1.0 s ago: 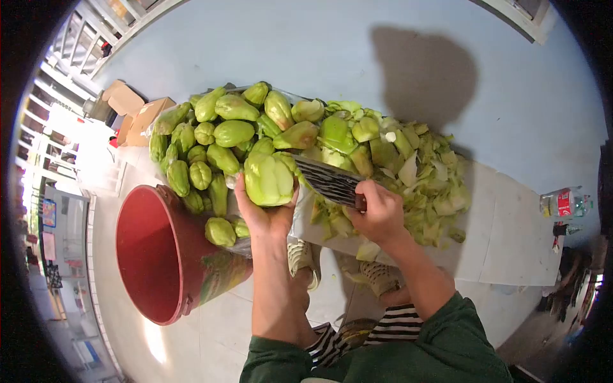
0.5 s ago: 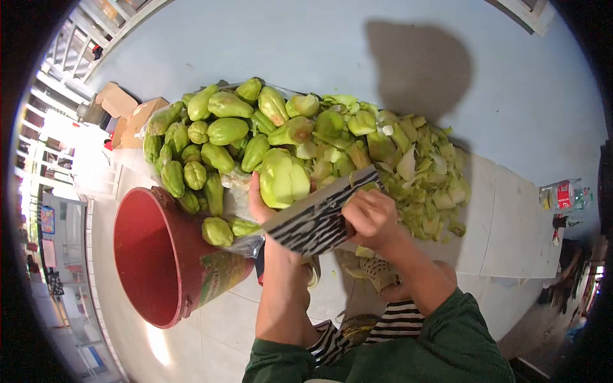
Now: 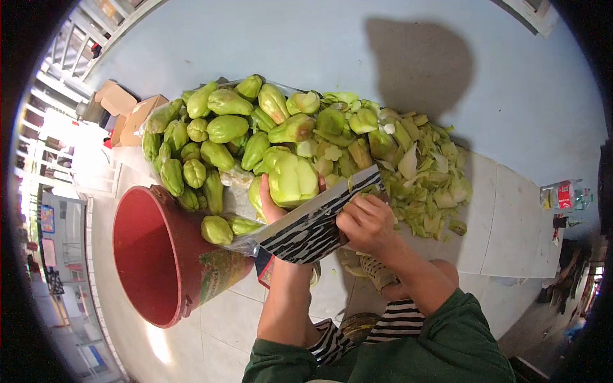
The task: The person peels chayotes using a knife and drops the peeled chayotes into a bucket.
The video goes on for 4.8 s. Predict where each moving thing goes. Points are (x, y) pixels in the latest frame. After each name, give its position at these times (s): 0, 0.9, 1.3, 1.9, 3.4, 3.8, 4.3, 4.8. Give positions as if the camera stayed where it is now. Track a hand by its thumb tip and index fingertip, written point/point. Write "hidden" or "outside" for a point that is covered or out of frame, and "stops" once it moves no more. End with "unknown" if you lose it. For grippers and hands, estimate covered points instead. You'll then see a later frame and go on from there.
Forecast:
partly peeled green chayote: (292, 179) (291, 179) (296, 181) (297, 186) (283, 193) (296, 191) (298, 187) (285, 179)
cleaver with black striped blade: (316, 219) (340, 175) (336, 172) (334, 189) (333, 192) (334, 181) (346, 166) (329, 215)
left hand: (262, 177)/(295, 164) (259, 178)/(283, 162) (263, 175)/(296, 160) (260, 174)/(297, 155) (241, 190)/(285, 159) (265, 186)/(300, 169) (257, 182)/(307, 157) (245, 182)/(290, 156)
right hand: (344, 226)/(348, 224) (366, 195)/(372, 190) (358, 196)/(365, 191) (355, 203)/(367, 194) (353, 203)/(365, 201) (357, 196)/(363, 193) (361, 192)/(369, 188) (357, 221)/(366, 214)

